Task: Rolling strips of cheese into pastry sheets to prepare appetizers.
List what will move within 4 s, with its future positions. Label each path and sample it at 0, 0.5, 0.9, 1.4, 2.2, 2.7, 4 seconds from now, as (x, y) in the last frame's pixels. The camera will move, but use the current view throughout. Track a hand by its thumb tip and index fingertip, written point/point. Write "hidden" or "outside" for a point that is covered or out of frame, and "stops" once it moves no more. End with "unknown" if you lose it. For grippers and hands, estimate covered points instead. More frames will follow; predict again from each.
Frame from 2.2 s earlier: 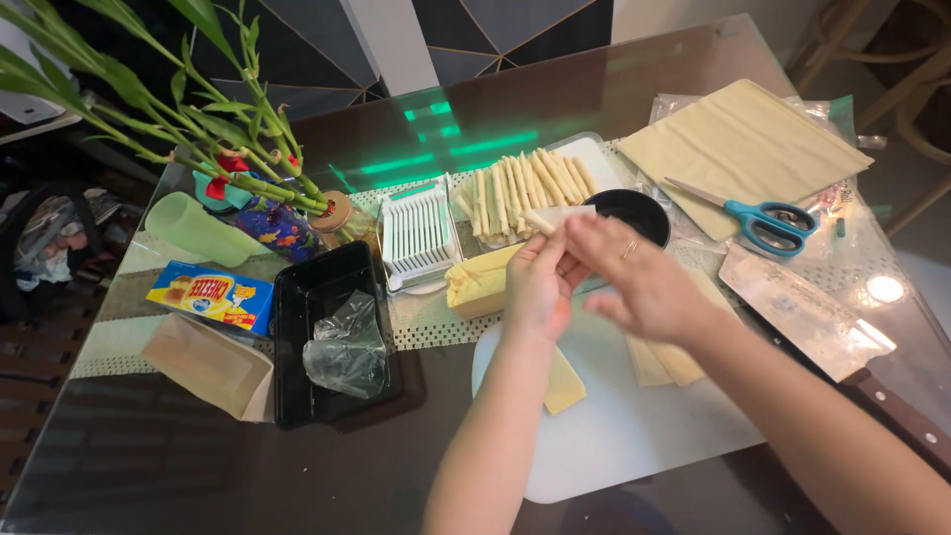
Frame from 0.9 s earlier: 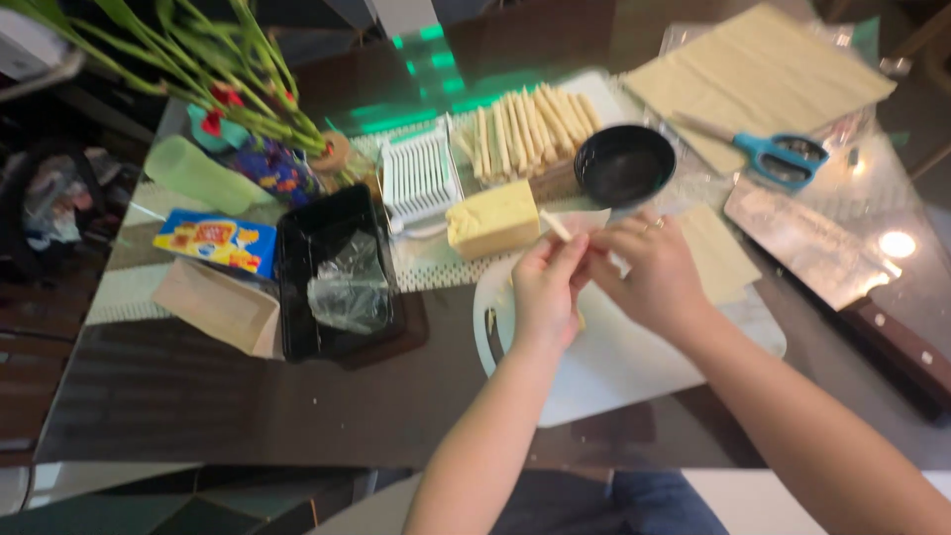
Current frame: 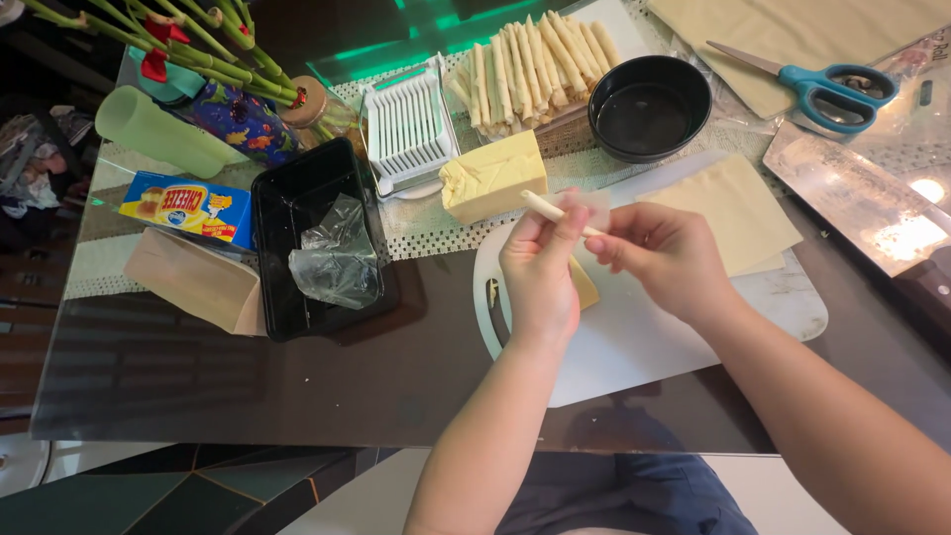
rolled pastry cheese stick: (565, 218) (561, 219) (556, 212) (569, 218) (565, 211) (573, 201) (476, 101)
left hand: (575, 213)/(573, 198) (573, 211)/(575, 188) (568, 207)/(582, 196) (575, 209)/(569, 200) (577, 205)/(586, 197) (583, 212)/(604, 207) (488, 110)/(486, 107)
right hand: (594, 245)/(596, 234) (594, 239)/(596, 220) (594, 235)/(593, 215) (591, 241)/(604, 225) (588, 238)/(605, 251) (601, 236)/(602, 277) (604, 245)/(587, 252)

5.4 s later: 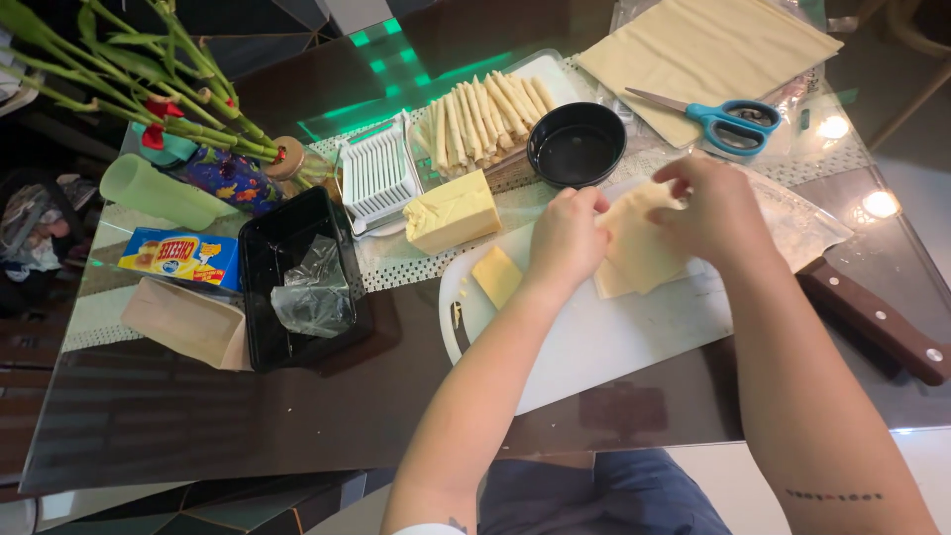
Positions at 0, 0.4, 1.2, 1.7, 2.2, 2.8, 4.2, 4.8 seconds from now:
small square pastry sheet: (646, 235) (627, 221) (749, 164) (586, 274) stops
left hand: (606, 235)/(603, 210) (608, 204)/(606, 188) (572, 235)/(583, 233) (473, 281)/(476, 266) (473, 319)/(469, 297) (465, 311)/(463, 305) (422, 277)/(425, 268) (424, 280)/(427, 271)
right hand: (651, 223)/(663, 185) (605, 230)/(619, 211) (786, 133)/(755, 122) (653, 355)/(614, 329) (658, 303)/(648, 267) (489, 292)/(475, 284) (480, 299)/(488, 297) (481, 279)/(484, 276)

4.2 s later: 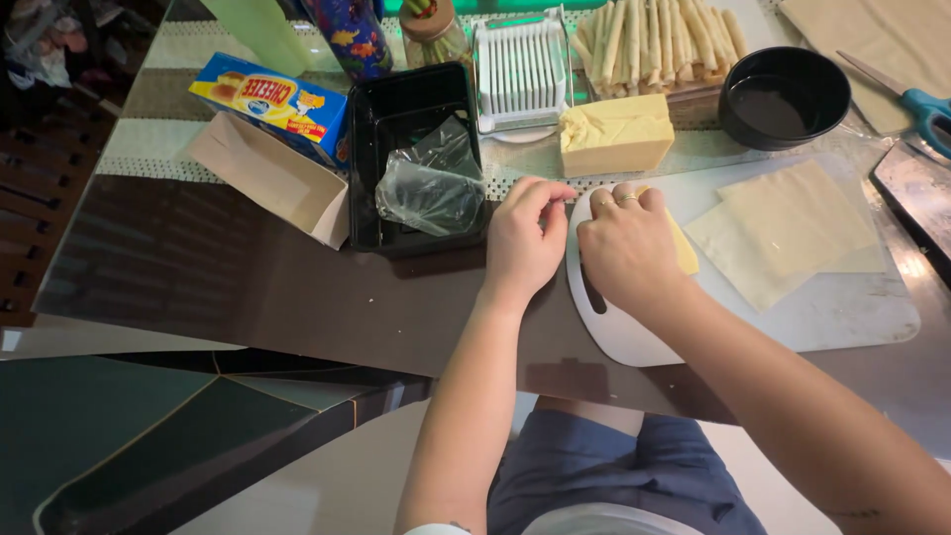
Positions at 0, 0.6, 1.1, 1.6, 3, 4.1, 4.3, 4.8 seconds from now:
cleaver with wooden handle: (921, 208) (921, 208) (921, 208) outside (691, 238) (689, 252) stops
left hand: (559, 201)/(568, 191) (560, 204)/(569, 195) (591, 227)/(594, 211) (840, 260)/(870, 263) (628, 168)/(621, 143) (606, 206)/(638, 162) (605, 206)/(637, 162) (606, 205)/(650, 158)
right hand: (597, 244)/(602, 245) (605, 223)/(609, 221) (707, 198)/(711, 178) outside (754, 330)/(749, 254) (761, 336)/(749, 264) stops

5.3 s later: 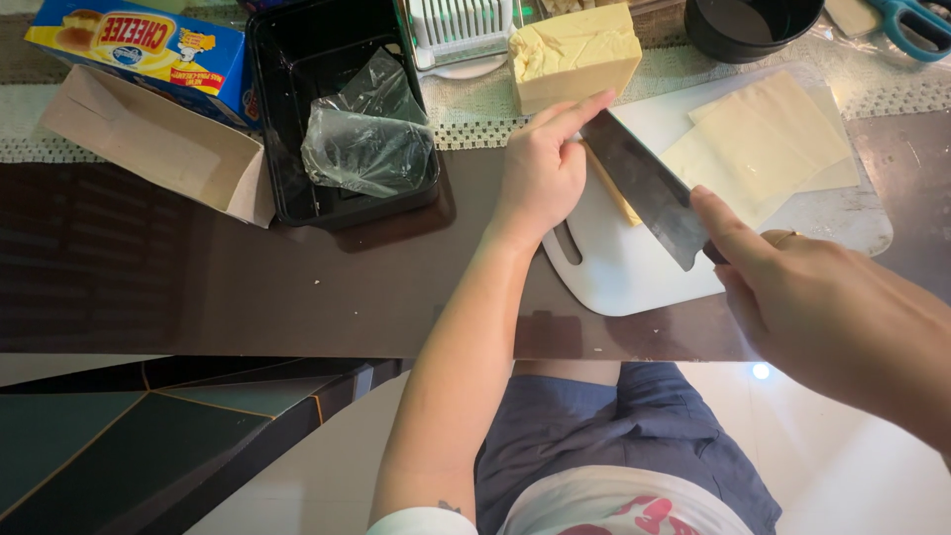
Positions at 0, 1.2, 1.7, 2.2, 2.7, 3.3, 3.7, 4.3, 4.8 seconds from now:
cleaver with wooden handle: (654, 195) (657, 205) (667, 205) (684, 220) (684, 208) (684, 194) (686, 190) (703, 170) (719, 156)
thin cheese strip: hidden hidden (600, 188) (618, 206) (615, 184) (612, 174) (607, 172) (590, 164) (598, 215)
left hand: (565, 141)/(610, 91) (626, 120)/(601, 100) (584, 133)/(572, 114) (602, 143)/(598, 134) (622, 164)/(614, 147) (634, 183)/(626, 155) (627, 182)/(620, 154) (628, 194)/(607, 139) (624, 223)/(609, 213)
right hand: (731, 273)/(706, 195) (718, 292)/(706, 212) (753, 313)/(740, 230) (764, 342)/(759, 254) (762, 326)/(756, 243) (759, 314)/(755, 232) (757, 312)/(756, 227) (770, 306)/(776, 217) (790, 297)/(805, 199)

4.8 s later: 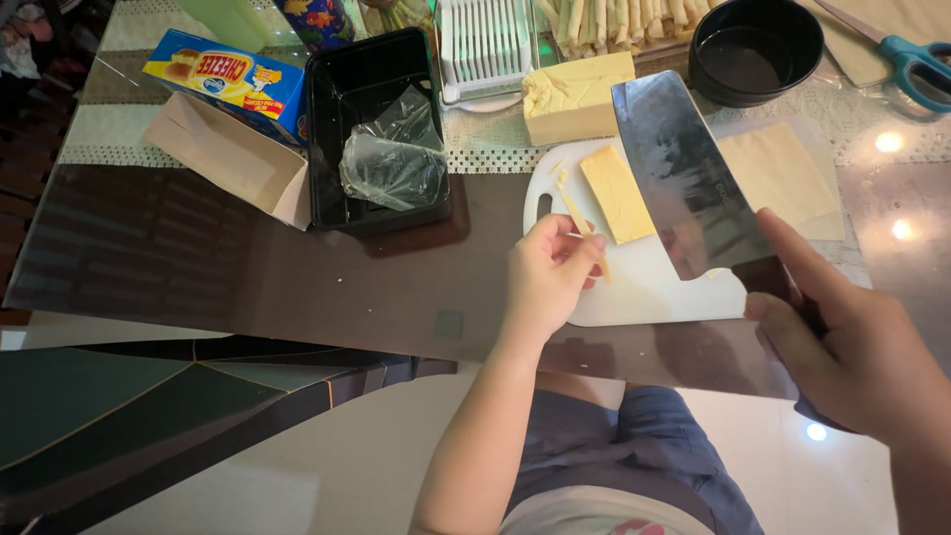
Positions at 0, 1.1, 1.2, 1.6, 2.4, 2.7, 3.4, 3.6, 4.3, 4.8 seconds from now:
cleaver with wooden handle: (692, 184) (653, 209) (649, 212) (651, 216) (650, 222) (646, 222) (643, 224) (642, 225) (648, 210) (652, 208)
left hand: (603, 240)/(592, 232) (565, 159)/(593, 107) (565, 164)/(597, 109) (575, 170)/(614, 129) (576, 169)/(615, 137) (577, 173)/(616, 138) (582, 174)/(617, 143) (583, 176)/(618, 143) (571, 158)/(596, 103) (587, 145)/(580, 138)
right hand: (760, 318)/(772, 225) (723, 303)/(712, 219) (716, 302)/(706, 217) (721, 301)/(704, 218) (721, 300)/(703, 220) (715, 300)/(696, 218) (706, 304)/(685, 227) (696, 310)/(684, 232) (702, 311)/(701, 236) (722, 329)/(722, 250)

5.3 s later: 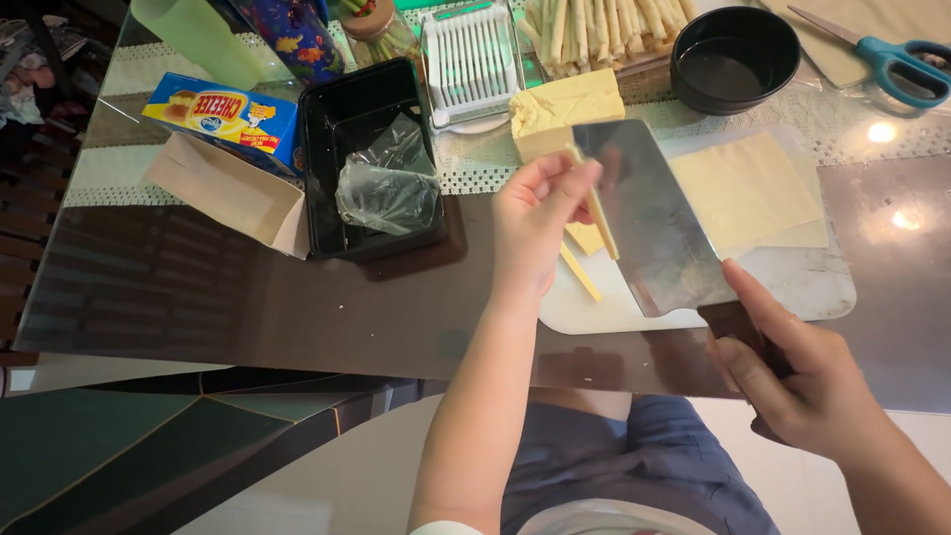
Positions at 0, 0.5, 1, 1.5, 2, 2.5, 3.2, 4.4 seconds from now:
cleaver with wooden handle: (657, 226) (666, 221) (666, 220) (665, 215) (670, 210) (703, 195) (768, 184) (635, 151)
thin cheese strip: (596, 205) (600, 198) (597, 199) (598, 192) (595, 187) (565, 277) stops
left hand: (579, 165)/(584, 164) (600, 183)/(600, 172) (608, 199)/(604, 182) (617, 215)/(606, 181) (625, 227)/(604, 170) (554, 256)/(557, 258) (531, 236)/(507, 183) (384, 164)/(370, 130)
right hand: (725, 352)/(726, 269) (735, 347)/(735, 266) (736, 344)/(734, 264) (736, 338)/(736, 258) (736, 335)/(738, 253) (767, 333)/(779, 247) (784, 327)/(784, 274) (689, 274)/(677, 231)

